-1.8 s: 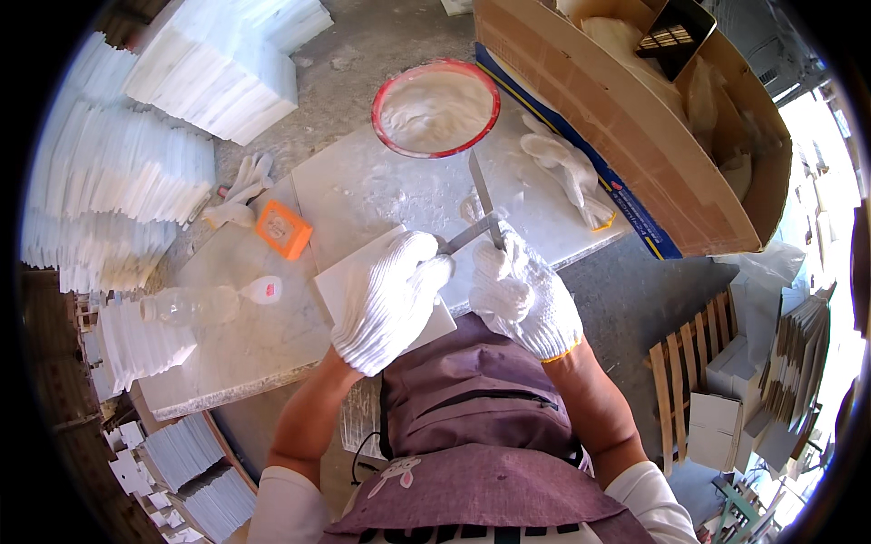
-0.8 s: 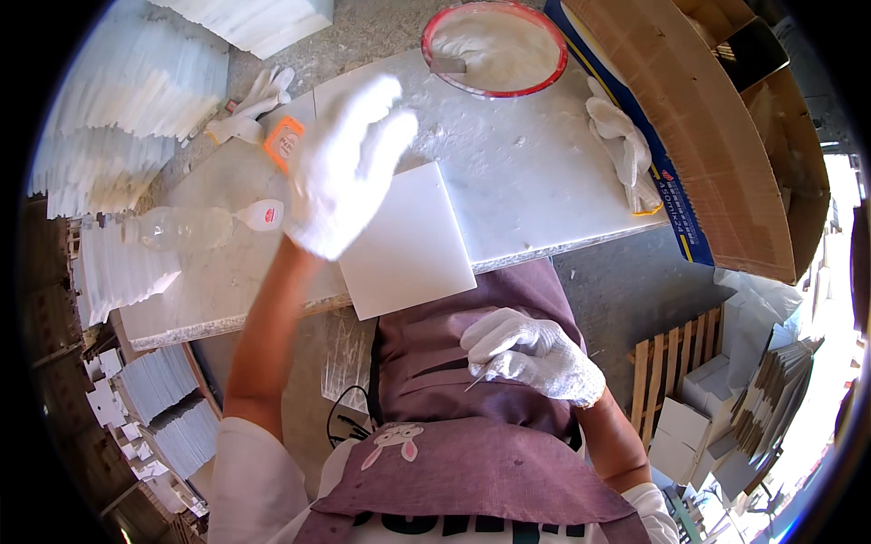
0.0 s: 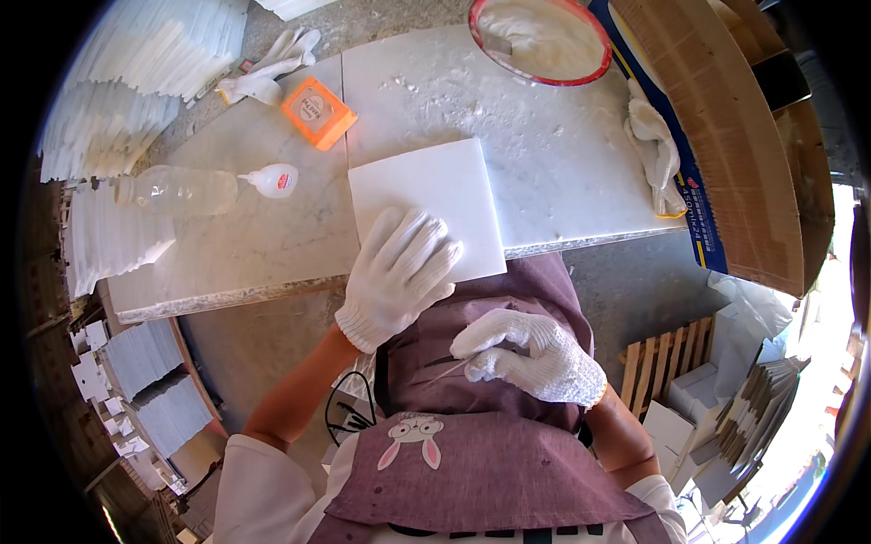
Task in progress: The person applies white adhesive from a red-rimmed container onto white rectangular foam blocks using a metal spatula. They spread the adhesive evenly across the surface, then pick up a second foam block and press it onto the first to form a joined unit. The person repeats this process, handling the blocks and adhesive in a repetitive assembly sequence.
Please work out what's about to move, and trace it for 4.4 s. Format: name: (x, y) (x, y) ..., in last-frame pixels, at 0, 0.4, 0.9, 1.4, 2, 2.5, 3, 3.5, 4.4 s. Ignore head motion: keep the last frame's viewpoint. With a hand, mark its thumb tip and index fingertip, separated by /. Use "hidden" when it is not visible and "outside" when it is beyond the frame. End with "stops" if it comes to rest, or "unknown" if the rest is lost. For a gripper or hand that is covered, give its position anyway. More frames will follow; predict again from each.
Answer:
long metal spatula blade: (453, 369) (593, 132) (559, 72) (554, 69) (555, 75) (553, 75) (533, 126) (521, 153) (479, 287)
left hand: (450, 287)/(452, 246) (385, 249)/(374, 226) (287, 205)/(248, 198) (291, 200)/(254, 192) (292, 200)/(260, 189) (292, 200)/(261, 189) (287, 198)/(279, 185) (292, 196)/(268, 185) (292, 185)/(290, 178)
right hand: (487, 357)/(464, 346) (627, 173)/(620, 149) (585, 79)/(580, 68) (585, 75)/(575, 66) (584, 81)/(575, 73) (583, 82)/(572, 75) (576, 134)/(563, 125) (552, 162)/(546, 147) (499, 314)/(465, 304)

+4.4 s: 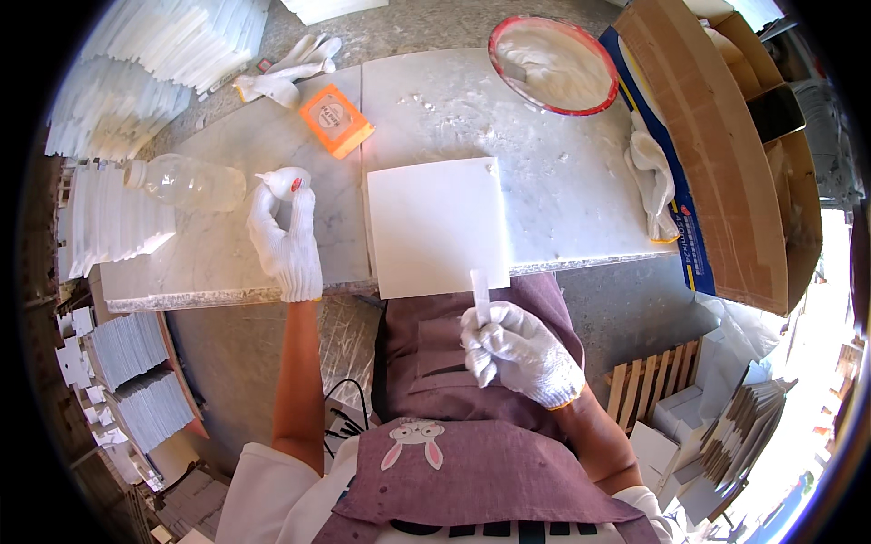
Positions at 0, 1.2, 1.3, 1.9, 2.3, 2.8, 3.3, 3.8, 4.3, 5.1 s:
long metal spatula blade: (482, 301) (510, 190) (504, 189) (501, 186) (498, 180) (487, 177) (490, 170) (532, 219) (481, 304) (462, 252)
small white glue bottle: (286, 182) (395, 179) (394, 180) (395, 180) (396, 181) (397, 183) (396, 180) (395, 182) (430, 165) (450, 158)
left hand: (303, 190)/(302, 183) (416, 193)/(398, 174) (417, 193)/(400, 174) (413, 199)/(383, 173) (414, 199)/(386, 172) (414, 199)/(388, 173) (414, 199)/(394, 178) (414, 201)/(388, 175) (404, 183)/(412, 152) (409, 171)/(443, 141)
right hand: (500, 326)/(467, 316) (529, 222)/(524, 186) (526, 218)/(520, 184) (522, 219)/(517, 185) (522, 214)/(513, 179) (515, 210)/(503, 177) (516, 204)/(506, 169) (549, 252)/(536, 218) (515, 328)/(497, 300) (480, 282)/(477, 243)

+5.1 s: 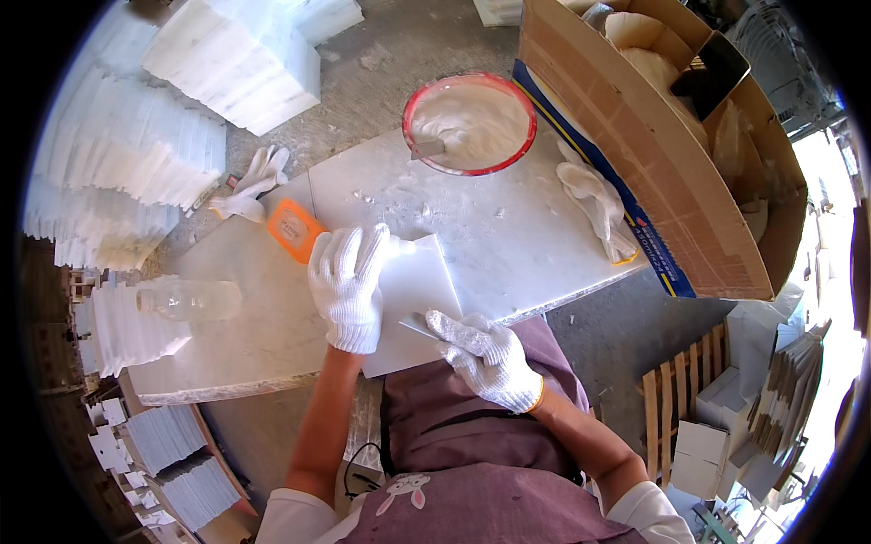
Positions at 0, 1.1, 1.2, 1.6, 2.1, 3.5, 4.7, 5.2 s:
long metal spatula blade: (422, 326) (426, 323) (426, 324) (425, 322) (425, 321) (423, 359) (435, 402) (480, 385)
small white glue bottle: (389, 249) (392, 248) (392, 247) (393, 248) (393, 248) (322, 192) stops
small orange box: (295, 230) (295, 230) (295, 230) (295, 230) (295, 230) (268, 221) stops
left hand: (368, 261)/(385, 232) (368, 262)/(385, 231) (369, 260)/(387, 232) (370, 260)/(387, 233) (369, 260)/(387, 233) (335, 196)/(316, 182) (415, 239)/(390, 202) (427, 377)/(453, 387)
right hand: (447, 348)/(431, 317) (447, 350)/(435, 315) (447, 350)/(435, 315) (447, 351)/(435, 313) (445, 348)/(435, 313) (452, 389)/(432, 329) (466, 399)/(446, 385) (504, 376)/(486, 359)

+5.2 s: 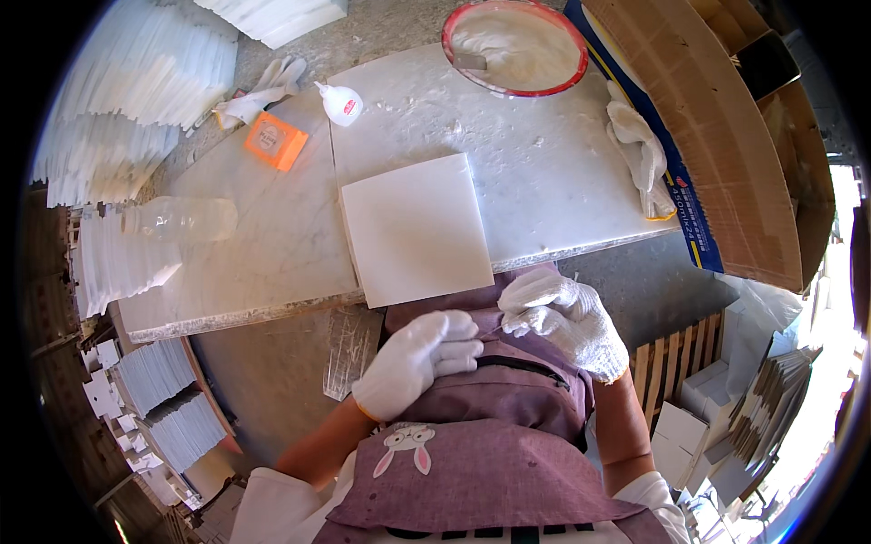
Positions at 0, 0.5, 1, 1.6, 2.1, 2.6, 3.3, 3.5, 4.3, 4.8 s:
white square tile: (416, 230) (414, 231) (368, 144) (391, 65) (407, 18) (474, 178) (415, 246) (419, 244) (421, 235) (420, 233)
long metal spatula blade: (498, 328) (547, 194) (566, 88) (548, 66) (560, 58) (568, 84) (496, 193) (477, 201) (465, 210) (466, 204)
left hand: (435, 313)/(462, 328) (406, 263)/(435, 257) (355, 228)/(362, 197) (374, 91)/(391, 84) (425, 73)/(413, 61) (399, 218)/(397, 183) (389, 274)/(400, 262) (397, 285)/(413, 281) (453, 350)/(456, 295) (459, 329)/(456, 287)
right hand: (525, 320)/(508, 298) (575, 225)/(565, 201) (586, 103)/(580, 83) (562, 75)/(556, 72) (586, 87)/(580, 65) (590, 119)/(599, 97) (544, 216)/(526, 194) (526, 212)/(505, 188) (510, 209)/(487, 195) (515, 210)/(488, 190)

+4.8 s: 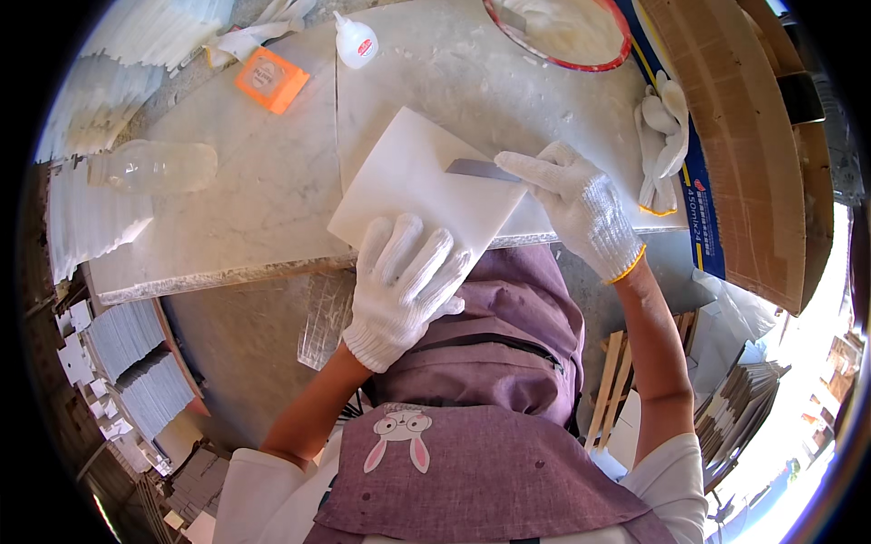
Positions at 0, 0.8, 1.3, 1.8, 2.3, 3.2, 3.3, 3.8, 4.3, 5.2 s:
long metal spatula blade: (482, 170) (486, 164) (489, 168) (489, 172) (486, 163) (479, 166) (483, 180) (484, 192) (480, 168) (484, 184)
right hand: (534, 184)/(509, 159) (538, 190)/(515, 160) (539, 204)/(518, 168) (540, 201)/(515, 173) (541, 170)/(516, 149) (532, 172)/(501, 156) (539, 185)/(508, 169) (540, 186)/(506, 173) (532, 168)/(502, 155) (542, 189)/(508, 172)

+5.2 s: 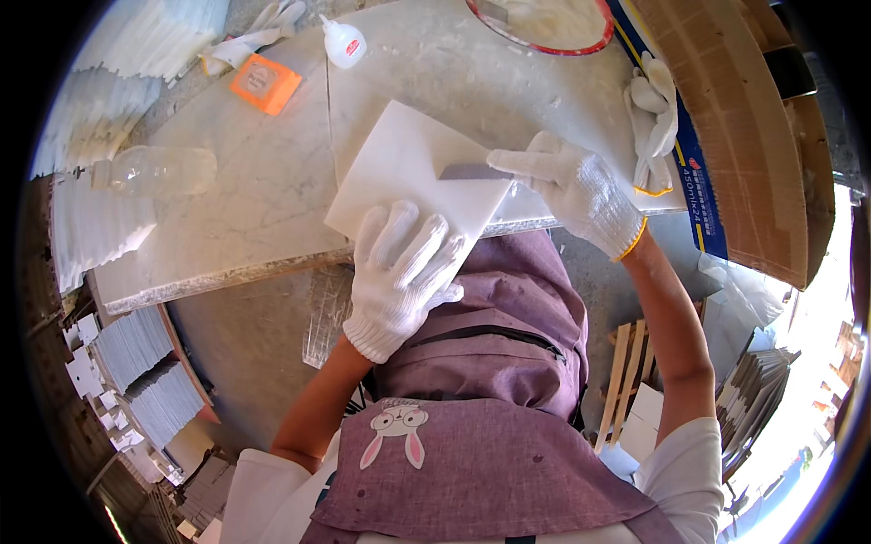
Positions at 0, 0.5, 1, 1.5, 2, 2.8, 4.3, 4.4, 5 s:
white square tile: (419, 188) (422, 178) (427, 175) (421, 177) (422, 180) (419, 177) (418, 183) (413, 180) (395, 147)
long metal spatula blade: (475, 173) (548, 199) (473, 263) (633, 245) (660, 247) (461, 163) (477, 295) (483, 285) (549, 222)
left hand: (459, 288)/(455, 244) (461, 275)/(460, 214) (480, 285)/(481, 271) (507, 248)/(521, 199) (531, 268)/(541, 212) (492, 342)/(506, 312) (409, 244)/(425, 246) (399, 229)/(424, 231) (345, 180)/(387, 202)
right hand: (533, 175)/(498, 159) (569, 256)/(571, 207) (490, 303)/(491, 240) (610, 271)/(599, 256) (627, 270)/(616, 243) (509, 177)/(505, 160) (505, 310)/(489, 288) (513, 308)/(495, 282) (537, 258)/(523, 242)

